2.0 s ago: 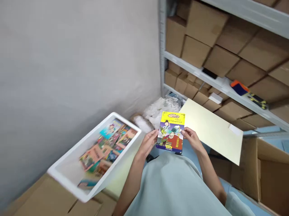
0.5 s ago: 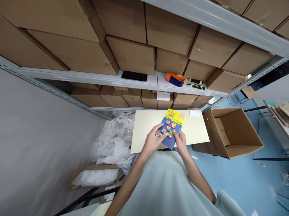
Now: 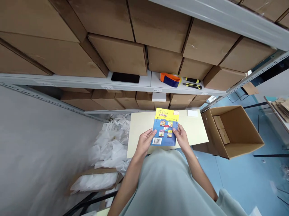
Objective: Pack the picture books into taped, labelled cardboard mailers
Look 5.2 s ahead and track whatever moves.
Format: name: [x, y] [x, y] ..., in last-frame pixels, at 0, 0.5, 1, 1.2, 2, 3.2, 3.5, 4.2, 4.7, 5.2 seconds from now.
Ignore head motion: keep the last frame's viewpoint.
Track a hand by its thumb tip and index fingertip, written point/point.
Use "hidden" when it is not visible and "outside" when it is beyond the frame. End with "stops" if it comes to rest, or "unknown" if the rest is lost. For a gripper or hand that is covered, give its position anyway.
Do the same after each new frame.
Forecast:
yellow and purple picture book: [165, 127] [177, 119] [175, 122] [167, 118] [171, 116] [168, 113] [167, 115] [163, 109] [167, 113] [150, 131]
left hand: [158, 130]/[160, 129] [182, 131]/[178, 124] [171, 126]/[170, 127] [166, 123]/[165, 123] [166, 120]/[168, 119] [150, 111]/[151, 110] [143, 108]/[150, 110] [151, 113]/[147, 108] [140, 114]/[147, 116] [141, 131]/[143, 132]
right hand: [173, 128]/[172, 123] [183, 120]/[178, 121] [184, 120]/[179, 120] [179, 118]/[177, 115] [181, 114]/[174, 114] [178, 114]/[173, 108] [180, 115]/[175, 105] [182, 109]/[175, 109] [177, 111]/[169, 117] [152, 133]/[155, 127]

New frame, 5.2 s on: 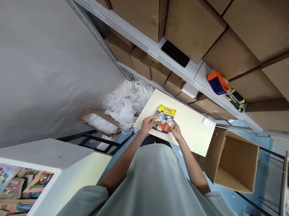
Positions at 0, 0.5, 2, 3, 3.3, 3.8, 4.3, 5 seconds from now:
yellow and purple picture book: [164, 118] [160, 103] stops
left hand: [158, 116]/[158, 116] [155, 105]/[153, 104] [134, 143]/[130, 149] [117, 122]/[118, 120] [121, 121]/[121, 120] [120, 123]/[120, 122] [118, 122]/[119, 124] [112, 126]/[111, 128]
right hand: [167, 124]/[170, 119] [162, 108]/[164, 109] [139, 141]/[140, 139] [125, 114]/[125, 114] [128, 116]/[128, 116] [125, 117]/[124, 115] [120, 120]/[122, 120] [120, 114]/[124, 115]

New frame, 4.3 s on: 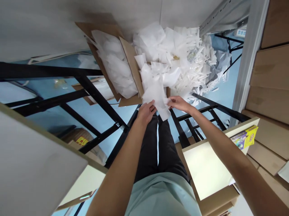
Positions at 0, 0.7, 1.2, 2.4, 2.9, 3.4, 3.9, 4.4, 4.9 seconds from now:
translucent white wrapping sheet: [157, 96] [153, 92] [153, 99] [216, 177] [208, 165] [211, 163] [212, 164] [214, 166] [215, 166]
left hand: [154, 98]/[151, 101] [143, 97]/[138, 98] [149, 109]/[147, 106] [238, 211]/[236, 202] [220, 183]/[213, 182] [219, 180]/[220, 177] [222, 178]/[223, 178] [223, 175]/[224, 173] [225, 179]/[227, 170]
right hand: [165, 104]/[166, 104] [163, 87]/[165, 90] [173, 93]/[177, 97] [250, 214]/[234, 190] [230, 169]/[230, 168] [220, 180]/[221, 174] [214, 178]/[219, 173] [213, 178]/[219, 173] [217, 178]/[227, 176]

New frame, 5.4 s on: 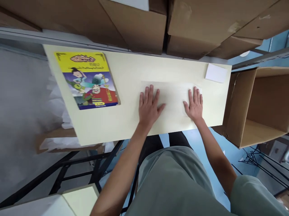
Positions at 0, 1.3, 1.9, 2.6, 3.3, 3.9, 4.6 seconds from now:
yellow and purple picture book: [89, 80] [183, 102] [185, 100] [187, 99] [187, 101] [124, 108] [92, 89]
translucent white wrapping sheet: [169, 100] [163, 101] [169, 100] [192, 99] [191, 101] [120, 109] [85, 89]
left hand: [167, 104]/[160, 89] [173, 114]/[171, 112] [153, 101]/[139, 98] [199, 102]/[198, 104] [186, 99]/[182, 103] [107, 109]/[116, 106] [68, 97]/[70, 88]
right hand: [185, 102]/[190, 89] [195, 109]/[192, 106] [196, 107]/[195, 106] [204, 101]/[198, 106] [200, 101]/[198, 104] [144, 105]/[147, 107] [105, 91]/[115, 94]

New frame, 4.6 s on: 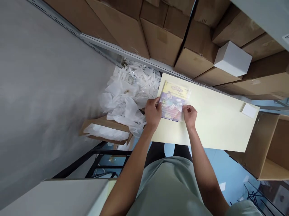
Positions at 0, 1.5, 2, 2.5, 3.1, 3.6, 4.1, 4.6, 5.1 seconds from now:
small cardboard mailer box: hidden outside outside outside outside [171, 119] [222, 118] [223, 124] [223, 125]
left hand: [159, 103]/[160, 98] outside unknown
right hand: [184, 105]/[183, 108] outside unknown

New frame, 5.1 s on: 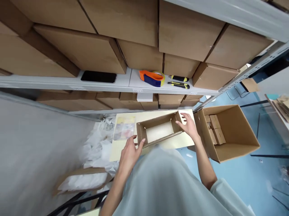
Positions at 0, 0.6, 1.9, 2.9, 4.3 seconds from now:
left hand: [144, 141]/[138, 137] [160, 152]/[151, 140] [144, 139]/[142, 131] [147, 121]/[144, 115] [146, 124]/[145, 120]
right hand: [177, 121]/[179, 114] [169, 107]/[170, 109] [172, 119]/[174, 121] [173, 119]/[175, 120] [171, 121]/[172, 121]

